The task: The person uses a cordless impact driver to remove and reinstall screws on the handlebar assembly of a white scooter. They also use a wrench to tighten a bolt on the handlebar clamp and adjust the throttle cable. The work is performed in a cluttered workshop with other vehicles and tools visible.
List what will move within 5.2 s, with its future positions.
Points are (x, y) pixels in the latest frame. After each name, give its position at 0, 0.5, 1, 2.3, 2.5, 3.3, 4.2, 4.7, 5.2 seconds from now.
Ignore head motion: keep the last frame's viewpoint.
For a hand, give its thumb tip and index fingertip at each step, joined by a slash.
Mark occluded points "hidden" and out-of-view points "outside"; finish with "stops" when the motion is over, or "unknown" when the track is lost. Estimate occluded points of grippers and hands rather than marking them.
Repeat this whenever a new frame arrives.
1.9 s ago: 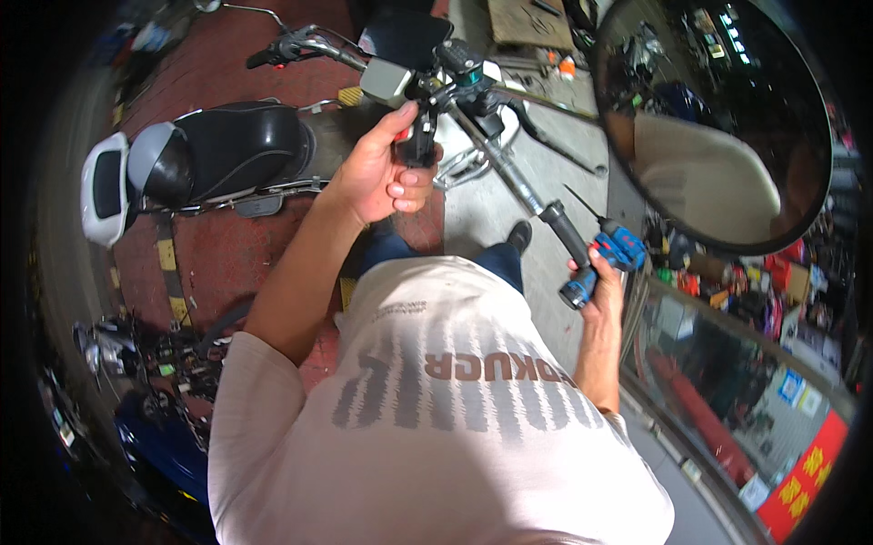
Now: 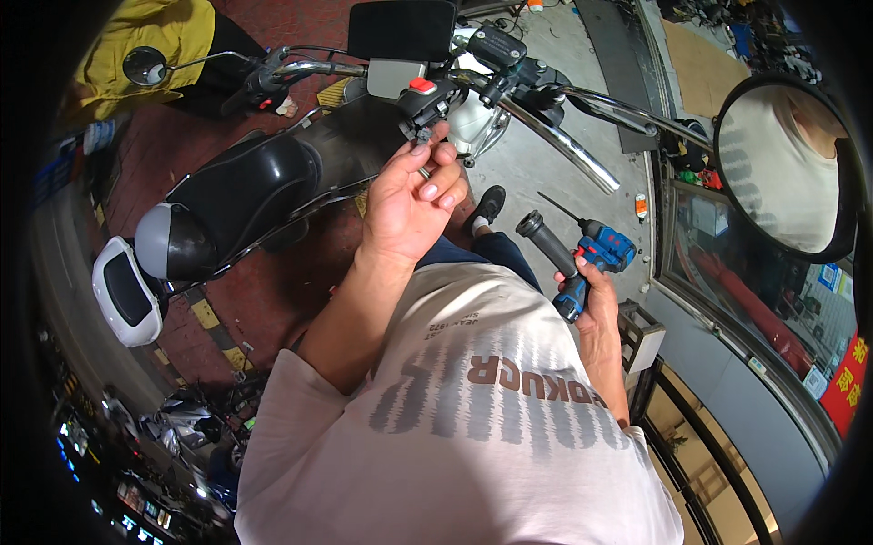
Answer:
blue cordless impact driver: (595, 259) (597, 251) (598, 249) (595, 253) (595, 252) (595, 253) (592, 255) (607, 220) (684, 207)
black throttle grip with flange: (547, 243) (547, 239) (543, 236) (540, 238) (540, 237) (541, 238) (541, 241) (557, 201) (642, 195)
black handlebar switch housing with red button: (426, 106) (430, 108) (439, 119) (438, 93) (435, 92) (461, 96) (471, 104) (457, 149) hidden
left hand: (421, 147)/(449, 127) (431, 155)/(455, 131) (434, 157)/(466, 148) (428, 131)/(467, 122) (425, 128)/(457, 116) (479, 132)/(472, 136) (488, 148)/(482, 143) (452, 186)/(466, 181) (587, 175)/(595, 167)
right hand: (580, 257)/(575, 254) (579, 254)/(578, 250) (580, 250)/(574, 246) (578, 254)/(573, 250) (578, 254)/(573, 250) (578, 255)/(573, 252) (576, 257)/(570, 253) (596, 222)/(588, 219) (674, 209)/(668, 205)

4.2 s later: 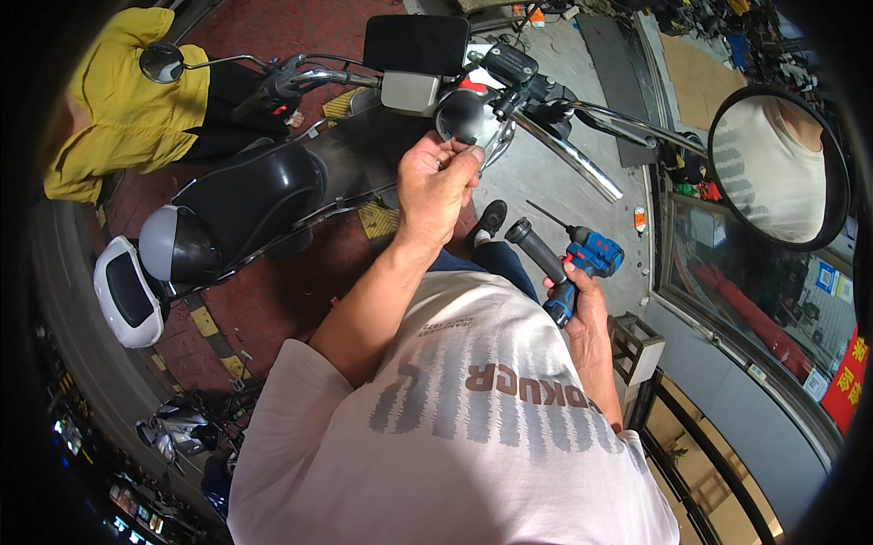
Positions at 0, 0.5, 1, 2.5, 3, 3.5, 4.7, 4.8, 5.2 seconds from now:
blue cordless impact driver: (585, 262) (600, 228) (678, 215) outside outside outside stops
black throttle grip with flange: (536, 249) (551, 211) (636, 205) outside outside outside (562, 1) (566, 2) (560, 7)
black handlebar switch housing with red button: (464, 114) (452, 159) hidden hidden hidden hidden hidden hidden hidden
left hand: (479, 155)/(474, 151) (447, 194)/(461, 190) (579, 183)/(586, 176) outside/(509, 1) outside (457, 8)/(458, 8) outside outside outside/(477, 2)
right hand: (569, 263)/(564, 261) (588, 229)/(581, 227) (668, 217)/(661, 213) outside outside outside outside stops

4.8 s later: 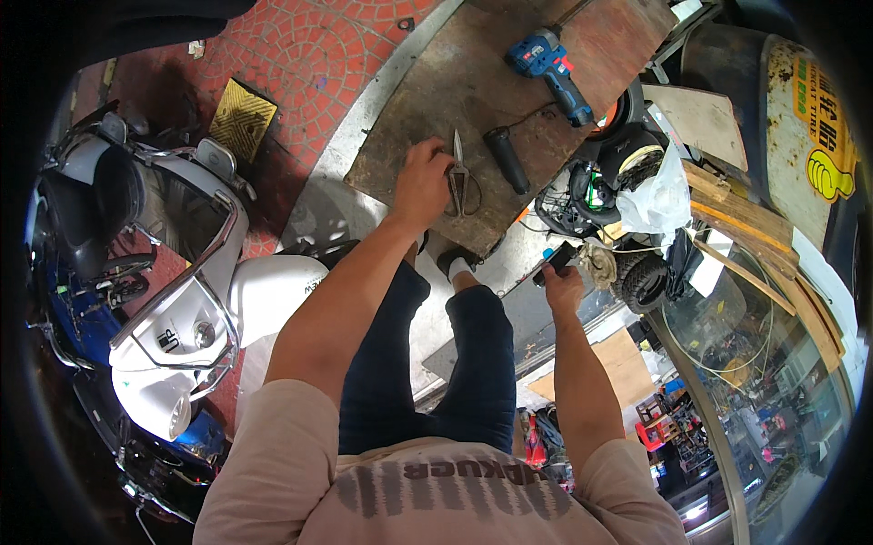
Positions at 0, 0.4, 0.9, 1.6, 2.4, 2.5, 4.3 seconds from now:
metal scissors: (460, 174) (460, 174) (455, 184) (447, 161) (462, 147) hidden hidden
left hand: (438, 173)/(449, 160) (431, 179)/(424, 175) (425, 173)/(422, 178) (423, 190)/(437, 192) (409, 183)/(422, 186) (400, 201)/(409, 201) (376, 386)/(377, 383)
right hand: (544, 265)/(559, 272) (547, 251)/(562, 258) (463, 153)/(473, 145) (423, 203)/(430, 198) (427, 174)/(434, 171) (438, 161)/(445, 151) (531, 418)/(526, 418)

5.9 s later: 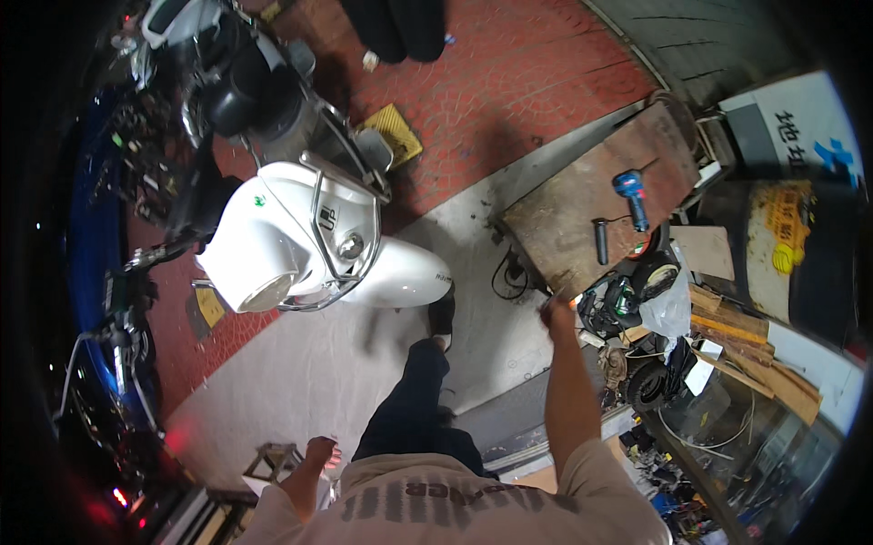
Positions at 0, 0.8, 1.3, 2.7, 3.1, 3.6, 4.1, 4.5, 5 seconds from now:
metal scissors: (559, 290) outside hidden (637, 544) (586, 520) (490, 464) (354, 423) (259, 380) (179, 350)
left hand: (343, 440)/(347, 443) (575, 431)/(563, 434) (703, 465)/(694, 465) (421, 451)/(421, 453) (323, 486)/(320, 484) (269, 422)/(275, 422) (155, 289)/(149, 267) (195, 254)/(205, 252) (164, 267)/(172, 279)
right hand: (549, 304)/(551, 307) outside unknown

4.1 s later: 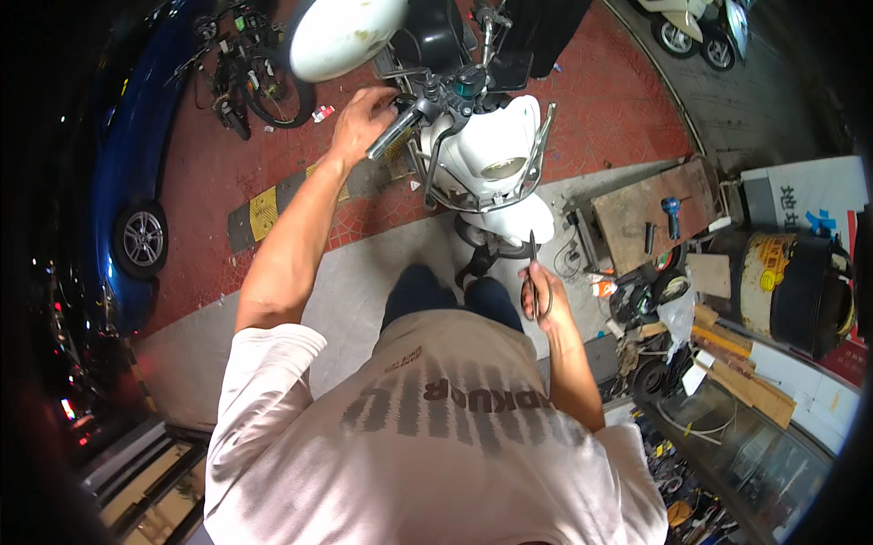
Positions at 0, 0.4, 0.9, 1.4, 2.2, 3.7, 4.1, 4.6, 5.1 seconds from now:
black handlebar switch housing with red button: (402, 104) (405, 102) (407, 101) (428, 88) (438, 81) (433, 93) (433, 82) (435, 79) (435, 74)
metal scissors: (533, 277) (477, 219) (396, 168) (392, 129) (390, 107) (390, 116) (390, 108) (388, 104) (396, 98)
left hand: (389, 111)/(392, 92) (406, 117)/(414, 120) (434, 98)/(431, 110) (439, 69)/(437, 86) (437, 78)/(427, 82) (422, 94)/(415, 96) (422, 81)/(414, 82) (427, 75)/(426, 83) (442, 66)/(442, 79)
right hand: (534, 261)/(521, 277) (469, 209)/(467, 228) (381, 168)/(388, 188) (380, 116)/(381, 129) (386, 94)/(370, 109) (384, 100)/(375, 117) (380, 91)/(372, 109) (382, 86)/(371, 106) (391, 81)/(371, 107)

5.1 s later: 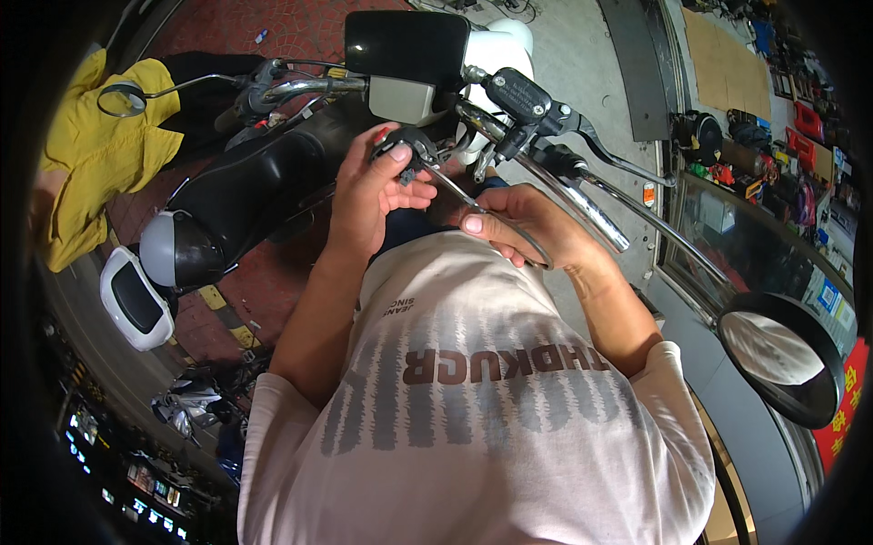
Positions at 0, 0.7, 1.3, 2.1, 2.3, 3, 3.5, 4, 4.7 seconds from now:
black handlebar switch housing with red button: (405, 153) (407, 153) (417, 157) (425, 166) (425, 167) (423, 160) (411, 157) (413, 157) (450, 184)
metal scissors: (479, 208) (471, 214) (481, 222) (489, 233) (495, 232) (487, 223) (479, 224) (477, 221) (514, 245)
left hand: (396, 144)/(407, 142) (376, 124)/(431, 145) (398, 119)/(435, 150) (391, 125)/(448, 162) (393, 123)/(448, 161) (386, 146)/(428, 170) (418, 186)/(432, 204) (409, 187)/(416, 198) (382, 234)/(395, 245)
right hand: (462, 220)/(482, 241) (463, 220)/(459, 234) (461, 249)/(492, 236) (471, 256)/(474, 236) (477, 254)/(483, 231) (473, 247)/(481, 241) (467, 242)/(477, 236) (465, 241)/(473, 235) (493, 276)/(512, 243)

